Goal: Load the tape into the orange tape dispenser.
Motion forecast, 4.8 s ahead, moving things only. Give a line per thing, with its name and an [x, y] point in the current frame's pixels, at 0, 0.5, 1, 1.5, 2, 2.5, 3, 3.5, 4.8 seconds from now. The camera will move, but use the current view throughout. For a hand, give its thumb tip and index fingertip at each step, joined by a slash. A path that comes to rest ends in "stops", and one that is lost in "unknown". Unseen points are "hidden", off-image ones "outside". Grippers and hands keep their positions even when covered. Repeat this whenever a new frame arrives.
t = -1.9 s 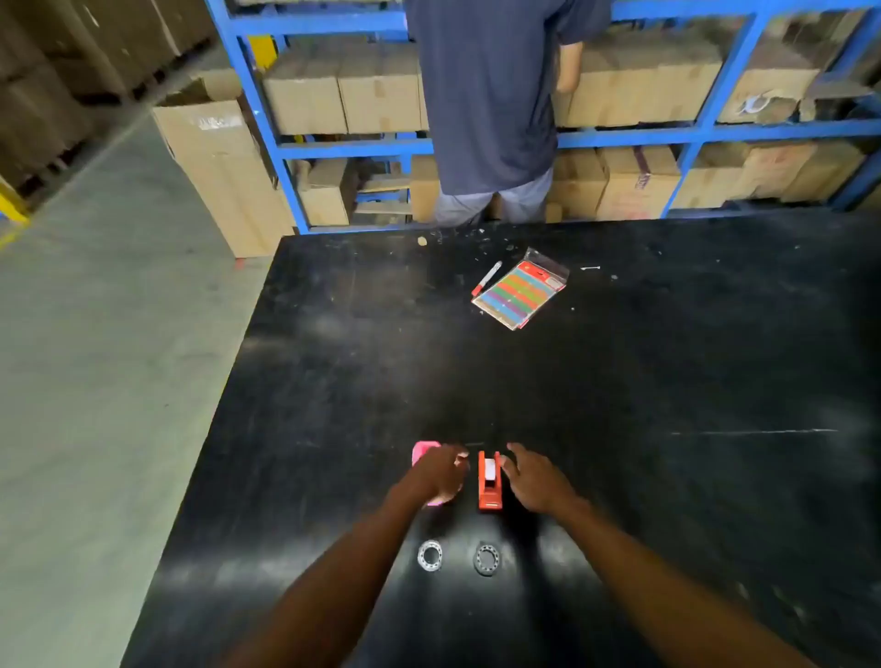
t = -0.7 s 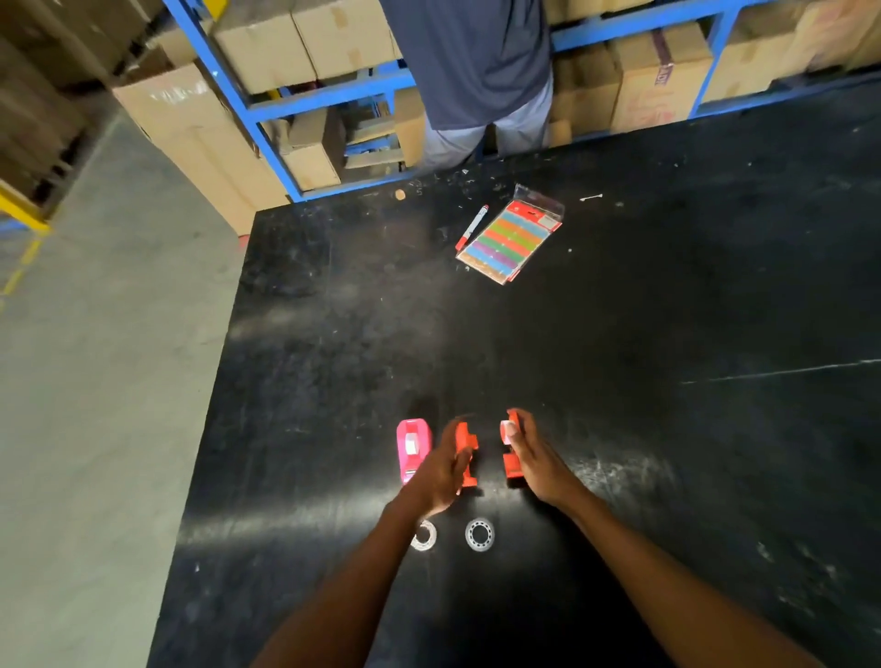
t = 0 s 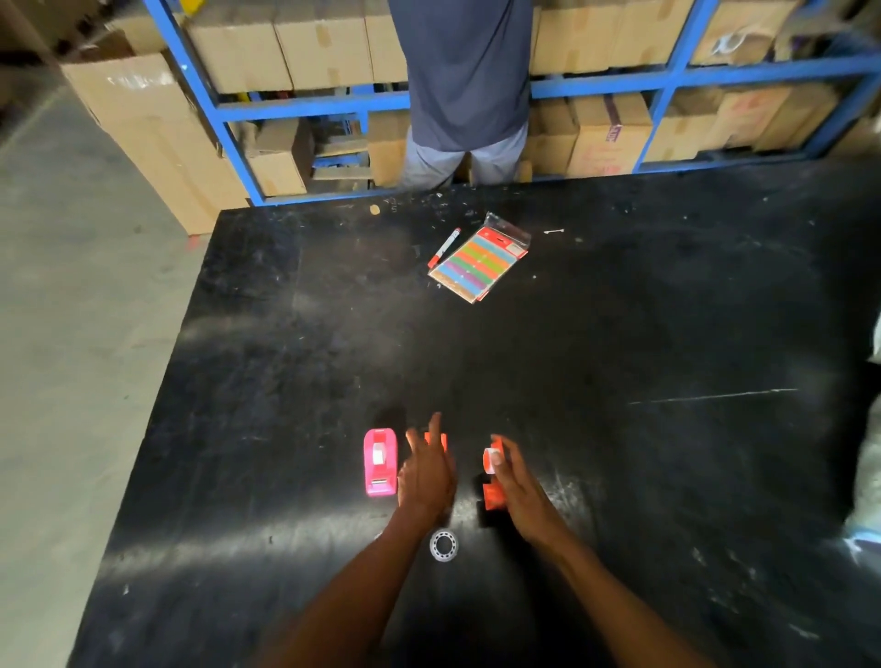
orange tape dispenser body: [494, 477] [499, 475] [534, 461] [502, 495] [494, 528] [489, 523] [485, 513] [481, 498] [482, 473]
orange dispenser side half: [436, 442] [436, 462] [436, 462] [436, 462] [436, 462] [436, 462] [436, 462] [435, 458] [459, 472]
clear tape roll: [443, 545] [443, 545] [443, 545] [444, 546] [467, 517] [469, 504] [471, 498] [475, 480] [478, 454]
white empty tape core: [490, 460] [489, 461] [505, 494] [498, 500] stops
left hand: [446, 446]/[433, 414] [483, 455]/[486, 451] [504, 495]/[504, 482] [471, 572]/[451, 526] [486, 536]/[464, 508] [475, 521]/[463, 513] [468, 504]/[468, 506] [449, 475]/[441, 476] [463, 456]/[459, 447]
right hand: [494, 450]/[487, 437] [504, 450]/[493, 432] [540, 441]/[535, 423] [507, 470]/[499, 459] [490, 500]/[481, 488] [483, 497]/[478, 482] [485, 486]/[478, 470] [485, 473]/[470, 456] [487, 445]/[478, 429]

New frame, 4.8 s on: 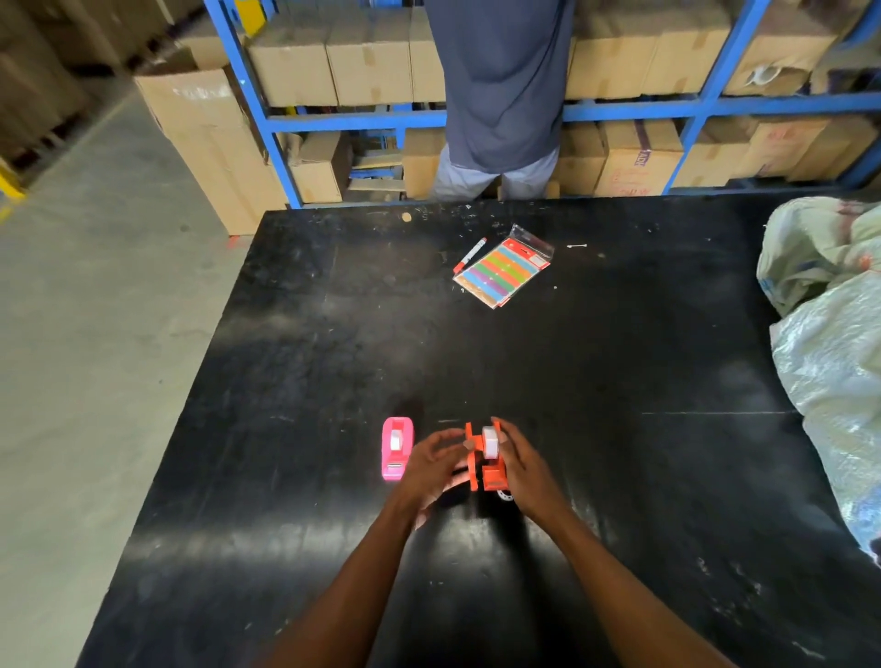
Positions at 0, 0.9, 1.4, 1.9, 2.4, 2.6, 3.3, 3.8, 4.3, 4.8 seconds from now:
orange tape dispenser body: [493, 460] [458, 461] [454, 461] [451, 453] [446, 452] [438, 452] [432, 444] [453, 458] [463, 449] [462, 449]
orange dispenser side half: [472, 456] [444, 460] [442, 459] [439, 451] [433, 450] [425, 450] [419, 442] [441, 458] [455, 446] [453, 445]
clear tape roll: [490, 442] [453, 444] [452, 444] [448, 437] [444, 435] [434, 437] [429, 433] [451, 445] [463, 436] [460, 435]
left hand: [476, 441]/[473, 435] [444, 444]/[458, 444] [440, 449]/[452, 439] [438, 438]/[451, 424] [425, 439]/[442, 434] [419, 432]/[438, 432] [412, 433]/[438, 442] [436, 442]/[444, 436] [462, 448]/[466, 437] [466, 446]/[471, 440]
right hand: [500, 435]/[492, 421] [467, 434]/[456, 422] [463, 438]/[457, 423] [452, 425]/[450, 419] [449, 407]/[450, 414] [443, 429]/[443, 437] [436, 487]/[437, 484] [462, 460]/[452, 447] [466, 455]/[458, 439] [461, 445]/[456, 439]

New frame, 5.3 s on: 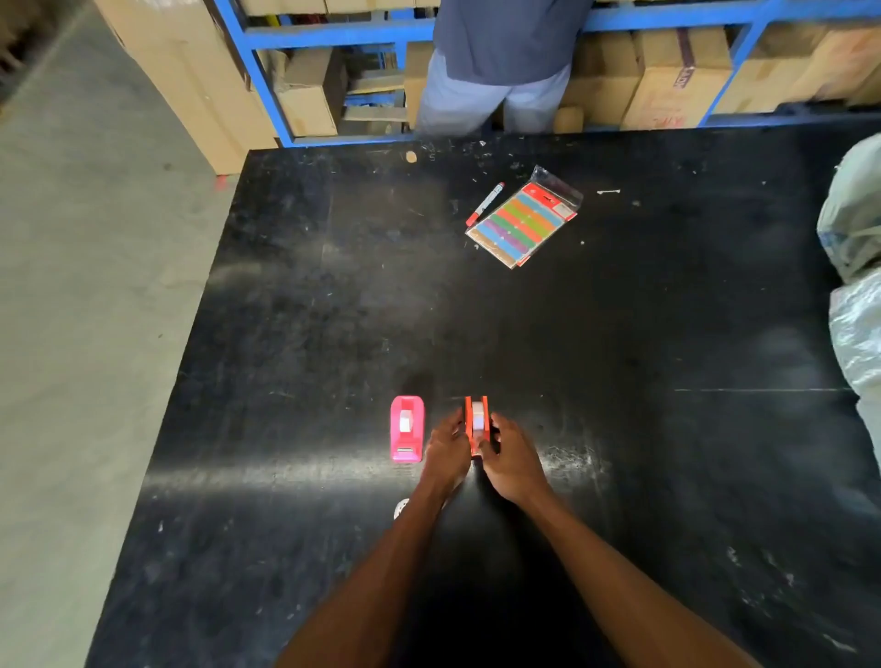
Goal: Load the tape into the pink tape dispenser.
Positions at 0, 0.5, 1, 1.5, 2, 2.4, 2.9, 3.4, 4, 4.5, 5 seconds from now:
clear tape roll: [402, 510] [402, 510] [402, 510] [402, 510] [402, 510] [402, 510] [402, 510] [400, 486] [404, 466] [410, 468] [410, 459]
white empty tape core: [406, 421] [406, 421] [406, 422] [404, 425] [403, 452] [435, 484] [444, 495] stops
small clear plastic spindle: hidden hidden hidden hidden [393, 456] [388, 461] [374, 458] [372, 470] [394, 469] stops
left hand: [477, 432]/[485, 417] [409, 466]/[393, 402] [404, 449]/[405, 404] [415, 466]/[400, 399] [390, 460]/[399, 455] [385, 464]/[395, 463] [366, 456]/[375, 456] [363, 470]/[373, 471] [389, 468]/[402, 471] [395, 466]/[406, 469] [395, 460]/[406, 463]
right hand: [477, 432]/[474, 425] [428, 435]/[424, 413] [412, 431]/[410, 412] [402, 437]/[402, 409] [404, 466]/[400, 458] [435, 487]/[434, 480] [445, 513]/[445, 489] [395, 505]/[397, 477] [401, 485]/[400, 451] [406, 461]/[399, 459] [405, 481]/[405, 454]

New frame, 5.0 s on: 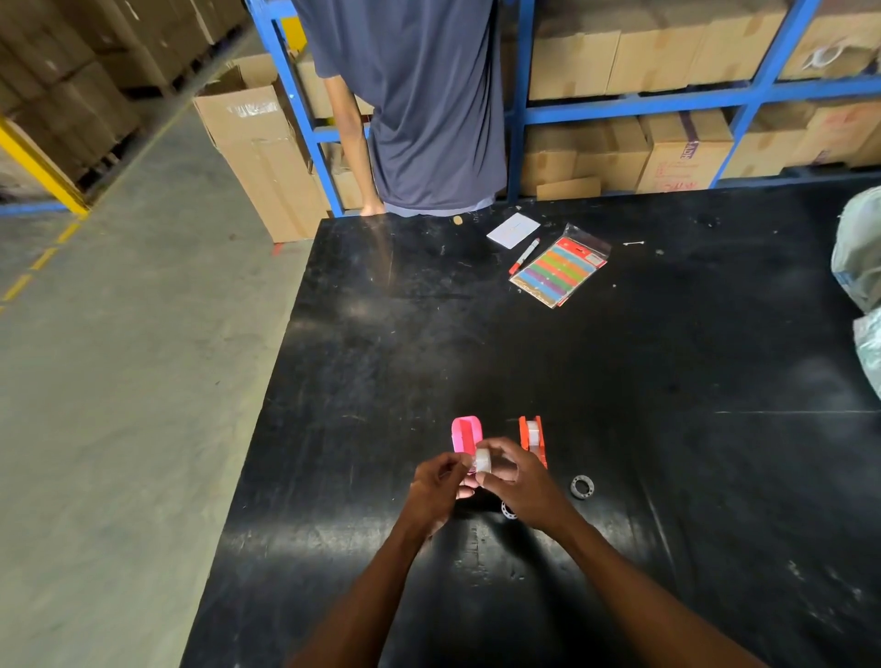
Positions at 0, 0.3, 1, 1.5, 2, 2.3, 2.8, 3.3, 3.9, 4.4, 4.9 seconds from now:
clear tape roll: [482, 461] [478, 462] [468, 462] [471, 432] stops
left hand: [469, 460]/[479, 464] [468, 461]/[475, 463] [459, 471]/[464, 464] [457, 451]/[448, 423] [464, 447]/[457, 416] [463, 450]/[458, 418] [462, 455]/[459, 421] [460, 456]/[461, 417] [460, 456]/[458, 418] [457, 457]/[457, 419] [458, 439]/[450, 411]
right hand: [480, 477]/[479, 454] [473, 477]/[474, 449] [467, 478]/[463, 450] [471, 442]/[467, 420] [466, 439]/[466, 425] [466, 441]/[467, 428] [471, 422]/[471, 426] [474, 426]/[469, 427] [477, 465]/[474, 467] [476, 475]/[468, 468] [529, 482]/[527, 484]

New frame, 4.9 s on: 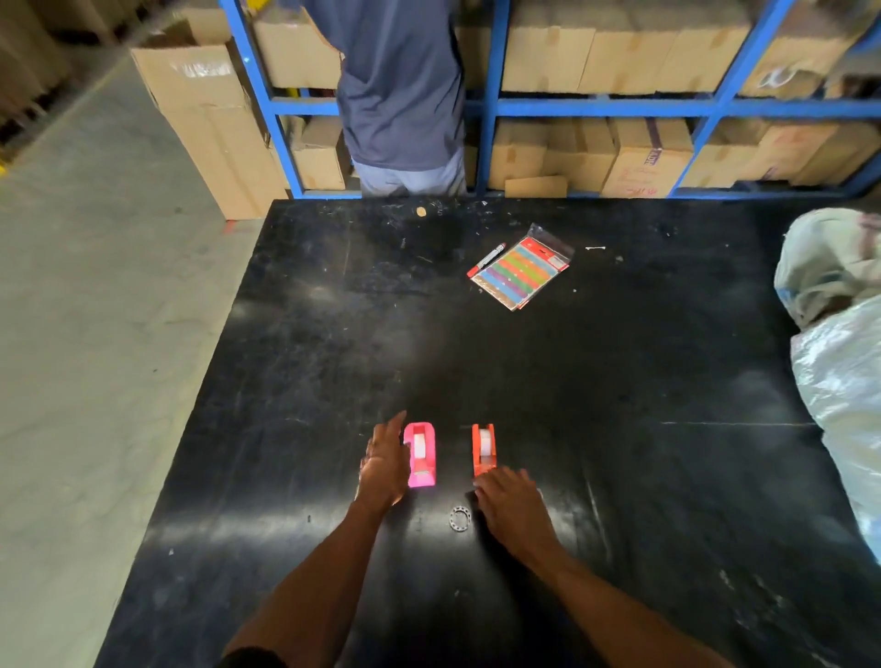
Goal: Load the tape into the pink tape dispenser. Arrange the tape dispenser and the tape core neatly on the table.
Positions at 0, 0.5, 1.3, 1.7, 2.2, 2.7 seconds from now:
white empty tape core: [530, 499] [531, 500] [513, 514] [422, 500] [369, 448] [370, 450]
white empty tape core: [460, 518] [471, 505] [458, 515] [376, 494] [337, 451] [340, 451]
left hand: [408, 448]/[401, 418] [486, 530]/[488, 510] [464, 523]/[467, 506] [379, 503]/[379, 492] [337, 452]/[340, 436] [339, 463]/[345, 439]
right hand: [478, 495]/[477, 497] [541, 525]/[534, 492] [516, 523]/[514, 510] [421, 512]/[419, 488] [367, 454]/[370, 429] [368, 460]/[370, 435]

